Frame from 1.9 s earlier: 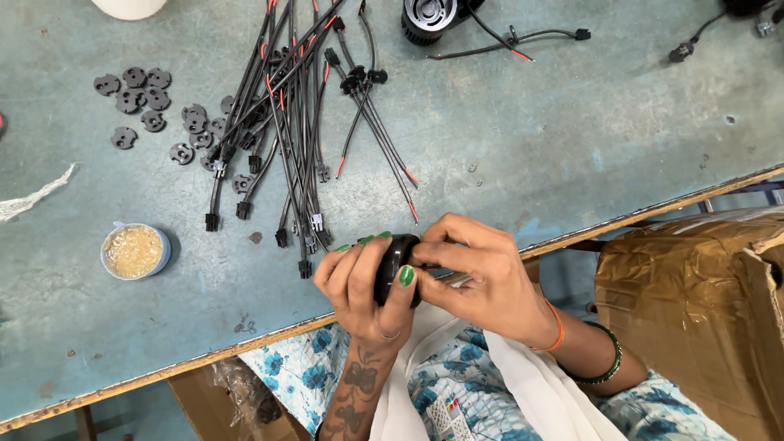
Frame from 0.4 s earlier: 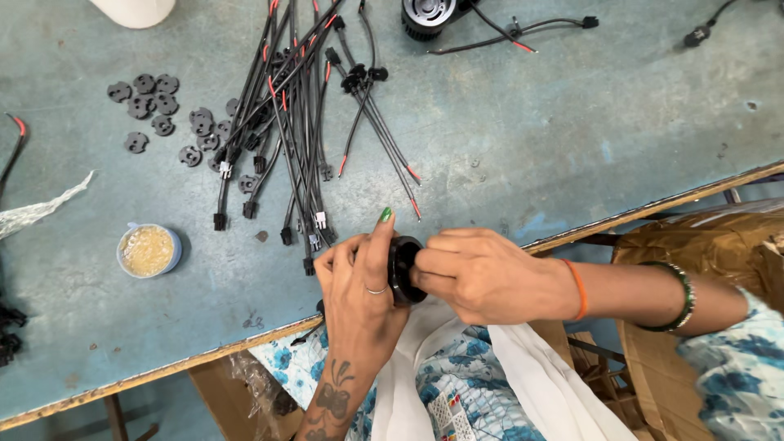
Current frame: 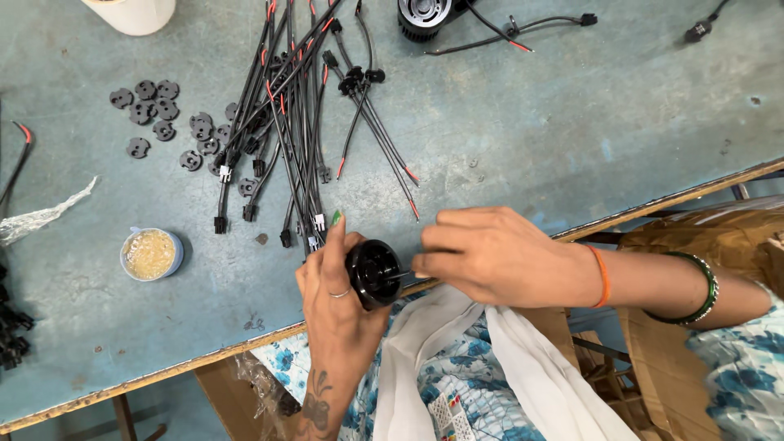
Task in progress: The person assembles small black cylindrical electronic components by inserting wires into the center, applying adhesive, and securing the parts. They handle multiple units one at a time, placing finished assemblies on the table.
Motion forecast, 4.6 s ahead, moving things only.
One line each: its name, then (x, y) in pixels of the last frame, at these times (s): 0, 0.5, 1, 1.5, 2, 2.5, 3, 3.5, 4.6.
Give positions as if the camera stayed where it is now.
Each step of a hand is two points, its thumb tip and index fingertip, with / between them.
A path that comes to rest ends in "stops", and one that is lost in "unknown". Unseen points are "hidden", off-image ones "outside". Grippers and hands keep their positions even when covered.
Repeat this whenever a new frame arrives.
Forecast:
black finned cylindrical housing: (372, 273) (406, 282) (370, 301) (437, 95) (437, 95) (410, 88) stops
black finned cylindrical housing: hidden hidden hidden outside outside (533, 123) (497, 175) (380, 217) (391, 227)
black connector cable with red tip: (398, 276) (330, 252) (404, 184) (466, 127) (474, 121) (451, 111) stops
black connector cable with red tip: (512, 32) (512, 32) (512, 32) (512, 32) (512, 32) (512, 32) (524, 37) (626, 189) (474, 210)
left hand: (390, 283)/(337, 218) (412, 299)/(387, 217) (411, 337)/(357, 228) (468, 103)/(435, 71) (463, 110)/(419, 56) (456, 113)/(424, 63) (507, 196)/(511, 150) (345, 211)/(369, 185) (359, 220)/(377, 191)
right hand: (436, 279)/(420, 264) (449, 302)/(438, 288) (489, 254)/(463, 237) outside outside (557, 139)/(557, 122) (494, 68)/(485, 58) (519, 180)/(491, 162) (482, 218)/(446, 210)

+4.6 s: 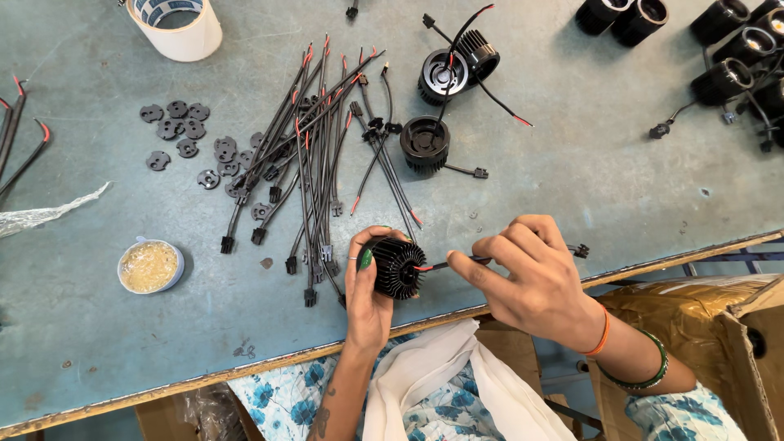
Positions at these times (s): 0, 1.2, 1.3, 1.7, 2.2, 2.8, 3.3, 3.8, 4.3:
black finned cylindrical housing: (396, 267) (387, 262) (390, 264) (386, 259) (390, 262) (393, 260) (426, 253) (456, 243) (468, 250)
black connector cable with red tip: (480, 258) (473, 257) (473, 259) (475, 257) (420, 261) (428, 253) (457, 251) (538, 204) (494, 200)
left hand: (367, 257)/(384, 231) (365, 256)/(376, 229) (366, 256)/(378, 229) (370, 253)/(377, 228) (375, 258)/(377, 229) (410, 273)/(362, 228) (441, 260)/(414, 225) (476, 262)/(438, 197) (473, 267)/(456, 210)
right hand: (484, 267)/(453, 255) (439, 273)/(428, 258) (441, 277)/(428, 263) (438, 269)/(425, 259) (437, 271)/(425, 261) (443, 255)/(440, 251) (468, 263)/(469, 242) (474, 248)/(474, 227) (489, 252)/(482, 242)

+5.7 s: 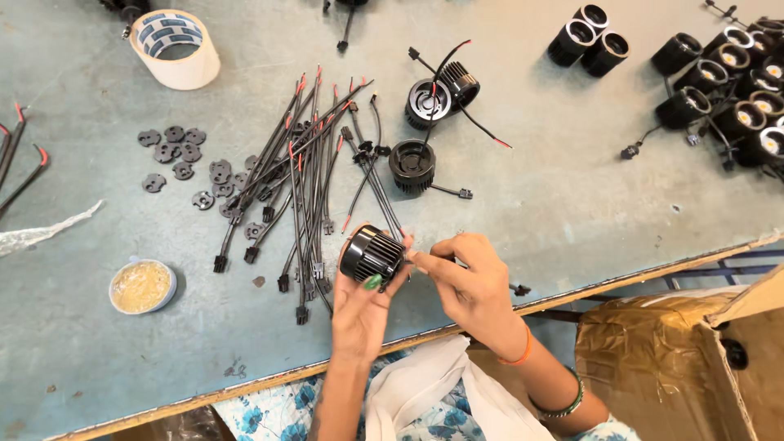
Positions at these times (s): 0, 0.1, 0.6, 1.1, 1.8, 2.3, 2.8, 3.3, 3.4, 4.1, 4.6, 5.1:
black finned cylindrical housing: (372, 257) (375, 264) (382, 288) (387, 295) (448, 274) (447, 284) (452, 286) (452, 288) (452, 288) (445, 283) (446, 280) (486, 298)
black connector cable with red tip: (451, 260) (455, 261) (443, 270) (417, 284) (496, 228) (463, 210) (427, 204) (417, 213) (418, 214) (422, 214) (414, 216) (420, 222)
left hand: (376, 279)/(365, 229) (386, 288)/(365, 237) (371, 306)/(374, 258) (409, 321)/(383, 270) (467, 286)/(451, 255) (471, 295)/(446, 241) (453, 293)/(453, 250) (455, 295)/(443, 255) (456, 294)/(443, 254) (450, 283)/(434, 245) (449, 284)/(436, 244) (471, 311)/(483, 256)
right hand: (432, 269)/(418, 256) (432, 268)/(416, 259) (420, 283)/(406, 267) (427, 281)/(417, 272) (464, 263)/(454, 239) (469, 281)/(455, 238) (463, 287)/(466, 274) (460, 302)/(453, 292) (459, 300)/(452, 292) (458, 270)/(455, 266) (453, 291)/(463, 271) (508, 293)/(507, 285)

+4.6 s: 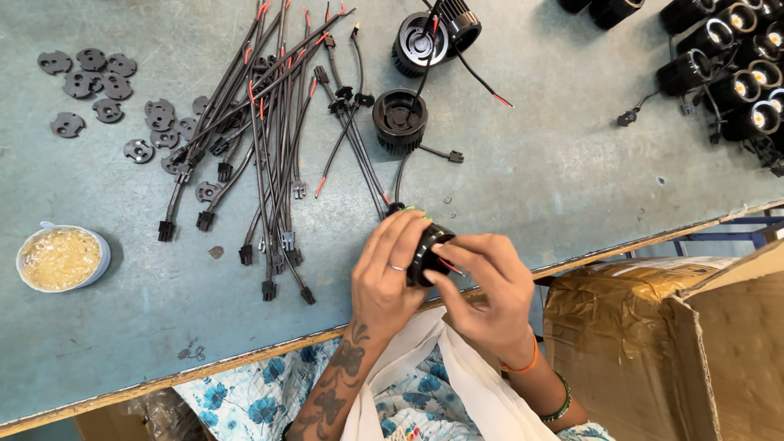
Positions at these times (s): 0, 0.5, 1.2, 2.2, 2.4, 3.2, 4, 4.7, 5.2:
black finned cylindrical housing: (429, 254) (473, 275) (511, 283) (467, 111) stops
black finned cylindrical housing: (616, 11) (616, 11) (616, 11) outside outside (508, 205) (523, 212) (521, 209) (416, 249)
black finned cylindrical housing: outside outside outside outside outside (513, 156) (503, 161) stops
black finned cylindrical housing: hidden hidden outside outside outside (550, 183) (544, 191) stops
black connector cable with red tip: (398, 184) (408, 192) (581, 272) (493, 87) (508, 83) stops
black connector cable with red tip: (354, 110) (354, 110) (354, 110) (354, 110) (354, 110) (356, 110) (440, 313) (579, 264) (488, 279)
left hand: (433, 259)/(422, 218) (455, 290)/(474, 234) (506, 319)/(517, 241) (485, 126)/(447, 63) (502, 132)/(482, 63) (361, 162)/(342, 135) (405, 363)/(403, 353) (515, 234)/(518, 178) (375, 242)/(417, 214)
right hand: (437, 269)/(450, 249) (497, 274)/(498, 267) (616, 255)/(631, 252) outside outside (523, 188)/(523, 166) (426, 330)/(420, 325) (591, 265)/(593, 250) (486, 279)/(490, 263)

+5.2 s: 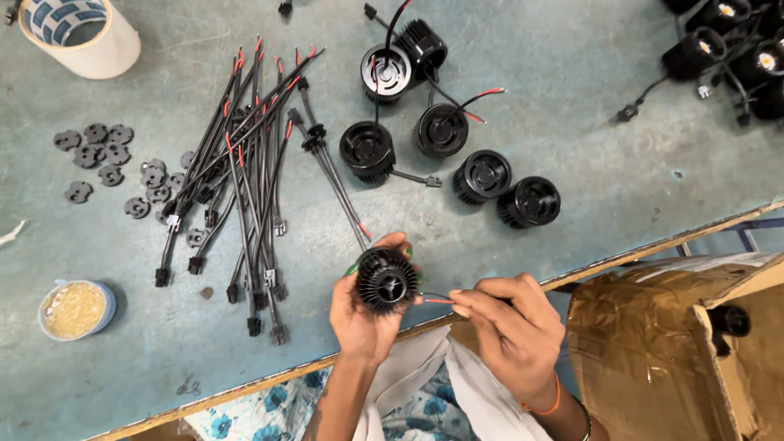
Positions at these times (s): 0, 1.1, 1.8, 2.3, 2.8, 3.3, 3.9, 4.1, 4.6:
black finned cylindrical housing: (386, 278) (386, 281) (351, 277) (346, 275) (346, 280) (352, 281) (392, 309) (408, 320) (398, 325)
black connector cable with red tip: (472, 300) (467, 276) (428, 275) (396, 273) (398, 287) (385, 280) hidden hidden hidden
left hand: (354, 271)/(398, 238) (368, 271)/(398, 235) (331, 274)/(357, 235) (318, 274)/(351, 234) (317, 280)/(350, 239) (331, 284)/(352, 238) (433, 327)/(336, 285) (450, 333)/(340, 313) (448, 342)/(331, 294)
right hand: (463, 303)/(460, 287) (433, 282)/(418, 270) (391, 272)/(399, 256) (386, 278)/(388, 264) (393, 303)/(375, 277) (399, 291)/(384, 275) (427, 283)/(420, 269) (432, 283)/(422, 277) (435, 292)/(426, 291)

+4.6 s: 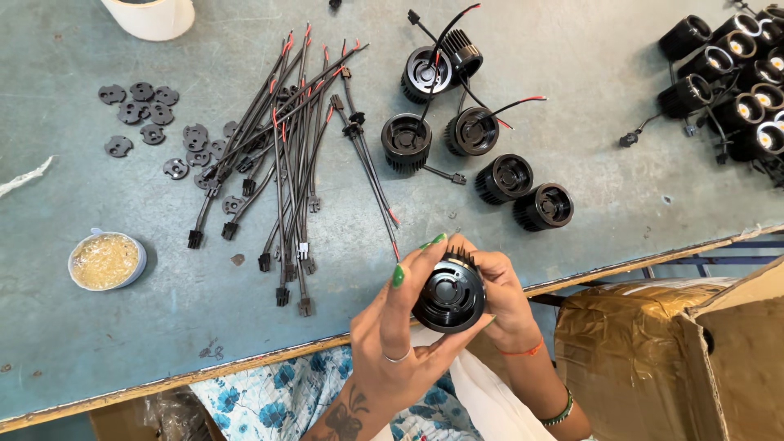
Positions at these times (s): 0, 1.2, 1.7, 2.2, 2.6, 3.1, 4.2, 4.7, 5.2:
black finned cylindrical housing: (448, 293) (363, 255) (366, 250) (396, 251) (423, 253) (428, 264) (423, 275) (424, 271) (432, 259)
black connector cable with red tip: hidden (514, 250) (506, 239) (448, 215) (456, 205) (450, 191) (404, 199) (400, 198) (477, 259)
left hand: (483, 317)/(406, 253) (348, 263)/(341, 210) (354, 253)/(342, 208) (421, 265)/(369, 233) (433, 274)/(408, 215) (437, 279)/(425, 208) (435, 276)/(411, 249) (438, 267)/(413, 244) (437, 264)/(420, 229)
right hand: (460, 279)/(450, 278) (430, 275)/(418, 249) (406, 255)/(409, 254) (446, 250)/(447, 233) (432, 259)/(433, 244) (440, 267)/(440, 256) (452, 264)/(448, 257) (452, 272)/(442, 266) (524, 260)/(525, 256)

